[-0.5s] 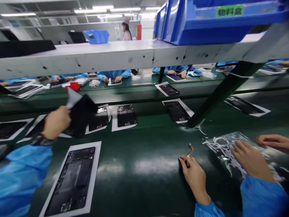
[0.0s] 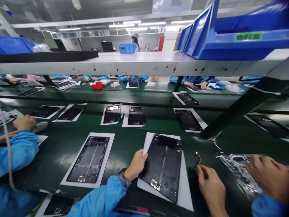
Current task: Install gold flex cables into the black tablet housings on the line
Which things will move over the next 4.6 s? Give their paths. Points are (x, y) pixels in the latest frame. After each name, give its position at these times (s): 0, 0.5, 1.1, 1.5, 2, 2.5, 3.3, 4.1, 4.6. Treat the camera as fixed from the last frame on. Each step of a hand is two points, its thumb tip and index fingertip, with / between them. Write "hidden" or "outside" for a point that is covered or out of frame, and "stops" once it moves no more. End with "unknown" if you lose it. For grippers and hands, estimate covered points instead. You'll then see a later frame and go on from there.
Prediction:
black tablet housing on white sheet: (163, 166) (156, 172) (156, 175) stops
gold flex cable: (199, 159) (169, 168) (146, 150) (148, 150) (146, 151) (147, 150) (148, 150) (146, 151) (144, 152)
left hand: (153, 152)/(152, 155) (154, 178)/(151, 157) (144, 160)/(145, 163) (147, 162)/(150, 160) (146, 161)/(149, 160) (147, 164)/(149, 163) (149, 167)/(149, 164) (144, 168)/(147, 154) (144, 172)/(146, 154)
right hand: (199, 167)/(198, 167) (173, 165)/(171, 165) (148, 145)/(147, 146) (148, 147)/(151, 143) (148, 147)/(149, 144) (149, 147)/(151, 144) (150, 146)/(152, 144) (150, 164)/(148, 167) (147, 164)/(146, 164)

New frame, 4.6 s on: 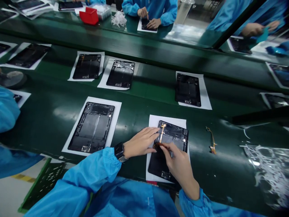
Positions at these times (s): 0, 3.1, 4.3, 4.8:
black tablet housing on white sheet: (121, 74) (102, 63) (166, 153) (165, 153)
gold flex cable: (161, 134) (109, 57) stops
gold flex cable: (212, 140) (221, 144) (177, 145) (161, 128)
left hand: (157, 152)/(163, 136) (98, 74)/(101, 75) (170, 156)/(174, 142) (155, 139)/(159, 136)
right hand: (163, 147)/(161, 146) (223, 154)/(218, 151) (190, 142)/(185, 142) (163, 123)/(161, 124)

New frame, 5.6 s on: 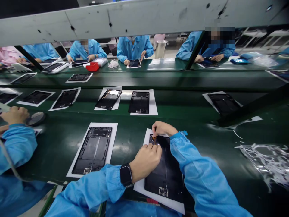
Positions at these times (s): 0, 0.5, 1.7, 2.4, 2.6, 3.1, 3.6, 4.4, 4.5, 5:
gold flex cable: (154, 141) (154, 146) (154, 145) (154, 145) (154, 145) (155, 141) (154, 144) (152, 146) stops
left hand: (155, 153)/(158, 149) (152, 156)/(154, 155) (154, 158)/(155, 157) (154, 159)/(155, 157) (154, 159)/(155, 157) (154, 158)/(156, 152) (152, 163)/(155, 155) (149, 163)/(152, 145) stops
right hand: (154, 137)/(154, 135) (153, 139)/(156, 136) (155, 138)/(159, 137) (154, 138)/(159, 138) (155, 138)/(159, 137) (164, 134)/(159, 134) (165, 154)/(165, 155) (152, 158)/(151, 160) stops

